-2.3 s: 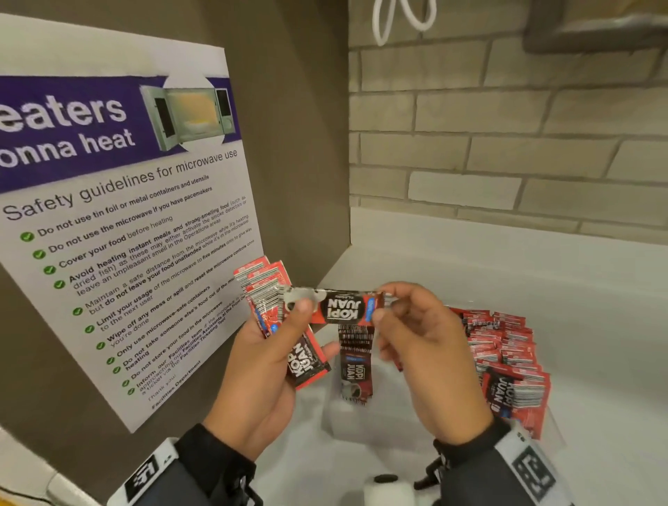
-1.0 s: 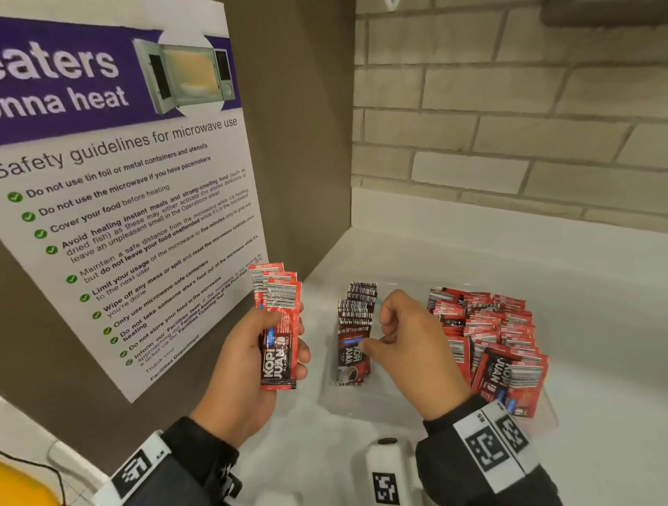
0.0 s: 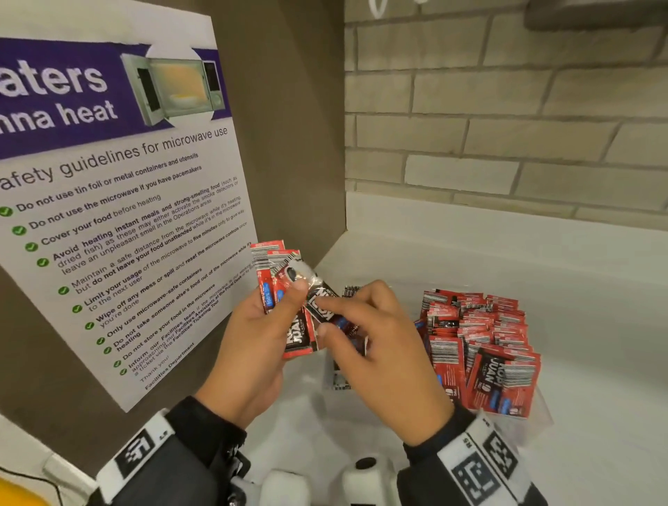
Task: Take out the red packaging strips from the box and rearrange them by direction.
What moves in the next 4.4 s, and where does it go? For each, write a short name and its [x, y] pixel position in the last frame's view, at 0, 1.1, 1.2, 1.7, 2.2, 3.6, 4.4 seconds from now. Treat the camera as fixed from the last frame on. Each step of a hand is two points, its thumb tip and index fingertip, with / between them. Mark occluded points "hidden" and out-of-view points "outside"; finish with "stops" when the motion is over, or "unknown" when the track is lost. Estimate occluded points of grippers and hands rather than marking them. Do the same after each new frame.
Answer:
small bunch of red coffee sachets: [282, 297] [264, 321] [267, 322] [274, 323] [291, 288] hidden hidden
red Kopi Juan sachet: [322, 300] [348, 364] [347, 363] [348, 363] [343, 367] [343, 367] hidden
red Kopi Juan sachet: hidden hidden hidden hidden [316, 289] [363, 353] [346, 365]
red Kopi Juan sachet: hidden hidden hidden hidden hidden [244, 307] [268, 316]
left hand: [303, 276]/[317, 273] [260, 302]/[290, 309] [275, 310]/[295, 309] [275, 317]/[300, 313] [310, 292]/[325, 280] [258, 300]/[279, 294] [275, 318]/[301, 303]
right hand: [317, 324]/[311, 295] [352, 347]/[360, 346] [351, 345]/[359, 347] [351, 356]/[376, 331] [320, 331]/[333, 306] [368, 334]/[383, 325] [364, 362]/[385, 343]

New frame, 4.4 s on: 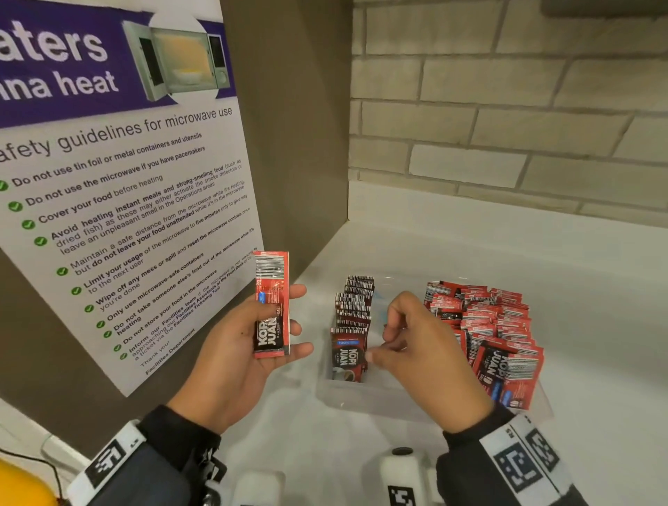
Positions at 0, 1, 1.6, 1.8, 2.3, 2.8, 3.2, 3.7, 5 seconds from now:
red Kopi Juan sachet: [271, 304] [280, 292] [331, 362] [330, 364] [337, 357] [342, 348] [346, 345] [360, 345] [360, 345]
left hand: [277, 305]/[304, 291] [301, 280]/[283, 260] [309, 329]/[314, 298] [320, 366]/[323, 292] [350, 359]/[344, 293] [340, 367]/[346, 280] [346, 369]/[344, 277] [353, 371]/[336, 285] [450, 348]/[429, 291]
right hand: [366, 352]/[389, 334] [339, 311]/[350, 308] [359, 350]/[366, 354] [353, 354]/[361, 356] [347, 364]/[372, 300] [342, 372]/[346, 304] [341, 368]/[343, 304] [361, 373]/[371, 306] [490, 297]/[478, 269]

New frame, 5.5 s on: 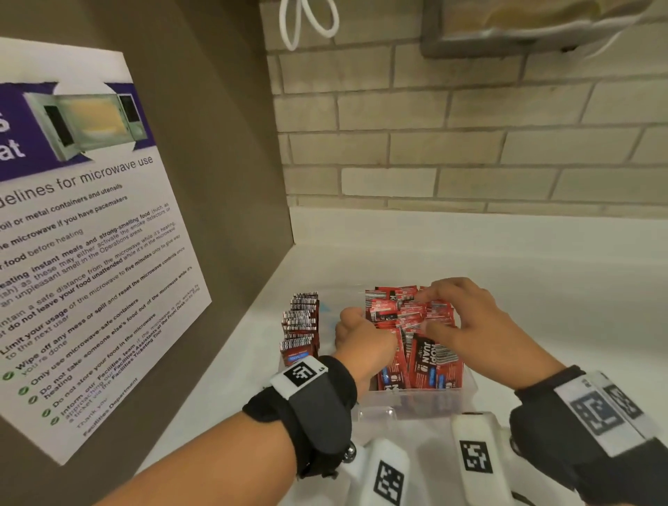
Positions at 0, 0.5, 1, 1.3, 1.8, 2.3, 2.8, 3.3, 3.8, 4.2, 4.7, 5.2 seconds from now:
thick bunch of red coffee sachets: [388, 323] [389, 325] [390, 328] [389, 328] [388, 327] [385, 326] [342, 278] [312, 265] [331, 243] [342, 254] [310, 272] [302, 268]
left hand: [382, 353]/[362, 312] [400, 364]/[391, 324] [403, 352]/[397, 300] [403, 350]/[398, 312] [405, 334]/[406, 312] [389, 317]/[395, 292] [349, 259]/[351, 228] [327, 255]/[323, 235] [321, 232]/[328, 223] [318, 248]/[339, 237] [315, 235]/[347, 252] [332, 269]/[304, 218]
right hand: [418, 321]/[410, 298] [413, 325]/[403, 299] [404, 323]/[385, 284] [408, 328]/[395, 285] [411, 331]/[399, 284] [399, 325]/[401, 301] [392, 344]/[396, 294] [303, 307]/[311, 261] [334, 265]/[324, 243] [350, 257]/[323, 240] [313, 261]/[282, 261] [325, 269]/[291, 253]

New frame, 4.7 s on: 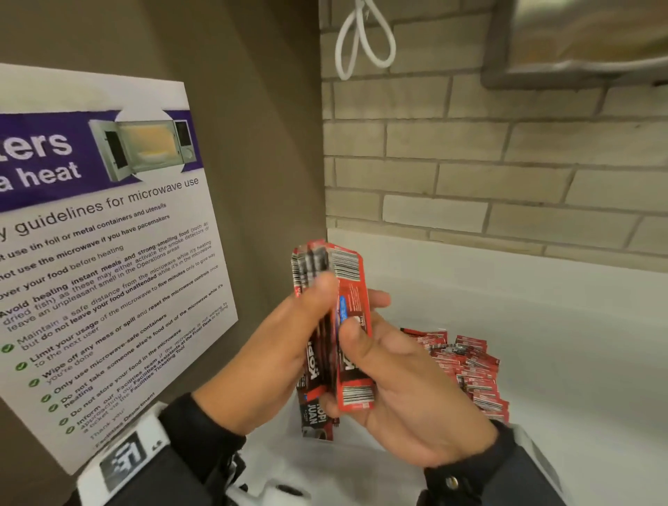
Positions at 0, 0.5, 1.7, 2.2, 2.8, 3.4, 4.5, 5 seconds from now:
thick bunch of red coffee sachets: [334, 318] [326, 311] [351, 306] [353, 306] [349, 317] [346, 309] [287, 293] [266, 306]
red Kopi Juan sachet: hidden hidden hidden hidden hidden hidden [341, 293] [345, 306]
left hand: [342, 282]/[378, 296] [356, 325]/[335, 254] [362, 303]/[348, 235] [394, 315]/[378, 224] [381, 314]/[381, 271] [381, 309]/[389, 281] [319, 287]/[327, 265] [318, 329]/[310, 287]
right hand: [336, 312]/[306, 298] [349, 321]/[317, 290] [298, 382]/[300, 337] [322, 367]/[311, 347] [312, 366]/[312, 328] [305, 368]/[319, 304] [330, 326]/[345, 320] [377, 299]/[395, 270]

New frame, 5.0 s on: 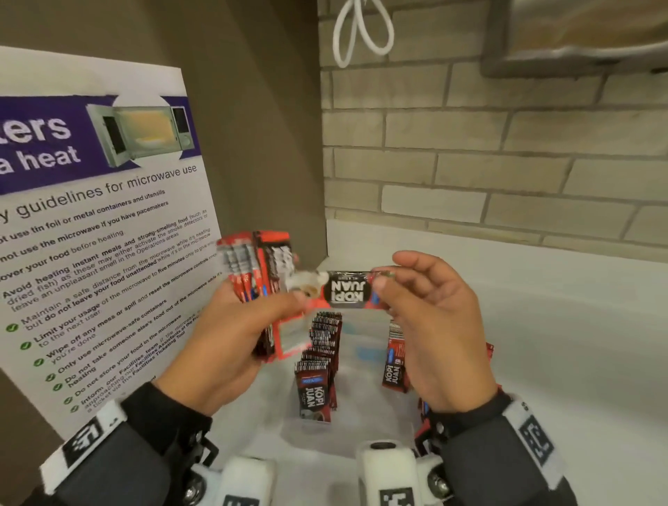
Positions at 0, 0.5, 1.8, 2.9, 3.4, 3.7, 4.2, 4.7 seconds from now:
thick bunch of red coffee sachets: [263, 290] [203, 325] [231, 360] [234, 351] [157, 367] [168, 393] [229, 371] [225, 371]
red Kopi Juan sachet: [341, 290] [357, 311] [284, 403] [284, 403] [284, 403] hidden hidden hidden
red Kopi Juan sachet: hidden hidden [247, 360] [287, 381] [312, 387] [308, 402] hidden hidden
red Kopi Juan sachet: hidden hidden hidden hidden hidden hidden [228, 368] [255, 413]
left hand: [314, 312]/[306, 272] [240, 319]/[242, 288] [254, 354]/[268, 327] [282, 356]/[284, 328] [189, 362]/[194, 336] [203, 393]/[213, 358] [270, 368]/[276, 357] [265, 356]/[274, 333]
right hand: [373, 283]/[390, 256] [387, 290]/[366, 269] [267, 376]/[296, 357] [294, 360]/[297, 314] [327, 383]/[322, 366] [319, 389]/[315, 392] [240, 419]/[264, 369] [286, 390]/[281, 376]

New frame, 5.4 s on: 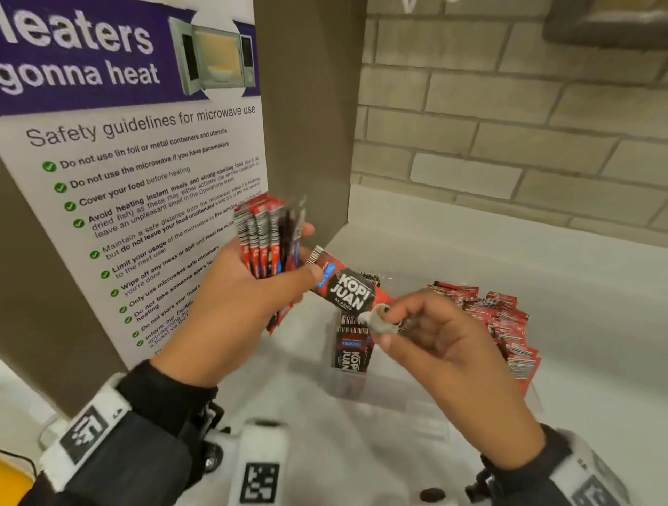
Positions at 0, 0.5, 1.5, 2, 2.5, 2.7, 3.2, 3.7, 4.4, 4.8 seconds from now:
thick bunch of red coffee sachets: [269, 250] [310, 257] [307, 341] [298, 303] [320, 289] [318, 286] [304, 261] [378, 190] [250, 239] [257, 254]
red Kopi Juan sachet: [350, 289] [376, 329] [354, 355] [360, 357] stops
red Kopi Juan sachet: hidden hidden hidden [314, 302] [381, 262] [406, 304] [397, 252] [432, 264] [390, 302] [387, 304]
left hand: [326, 277]/[317, 234] [353, 290]/[345, 260] [333, 355]/[341, 332] [329, 293]/[337, 286] [365, 287]/[371, 266] [353, 277]/[359, 266] [368, 270]/[360, 247] [425, 220]/[417, 192] [323, 237]/[295, 212] [308, 258]/[299, 232]
right hand: [374, 339]/[381, 329] [383, 335]/[385, 339] [368, 366]/[355, 360] [390, 307]/[382, 279] [361, 298]/[374, 274] [403, 293]/[414, 291] [424, 272]/[448, 251] [428, 242]/[417, 207] [401, 278]/[397, 270] [397, 277]/[393, 273]

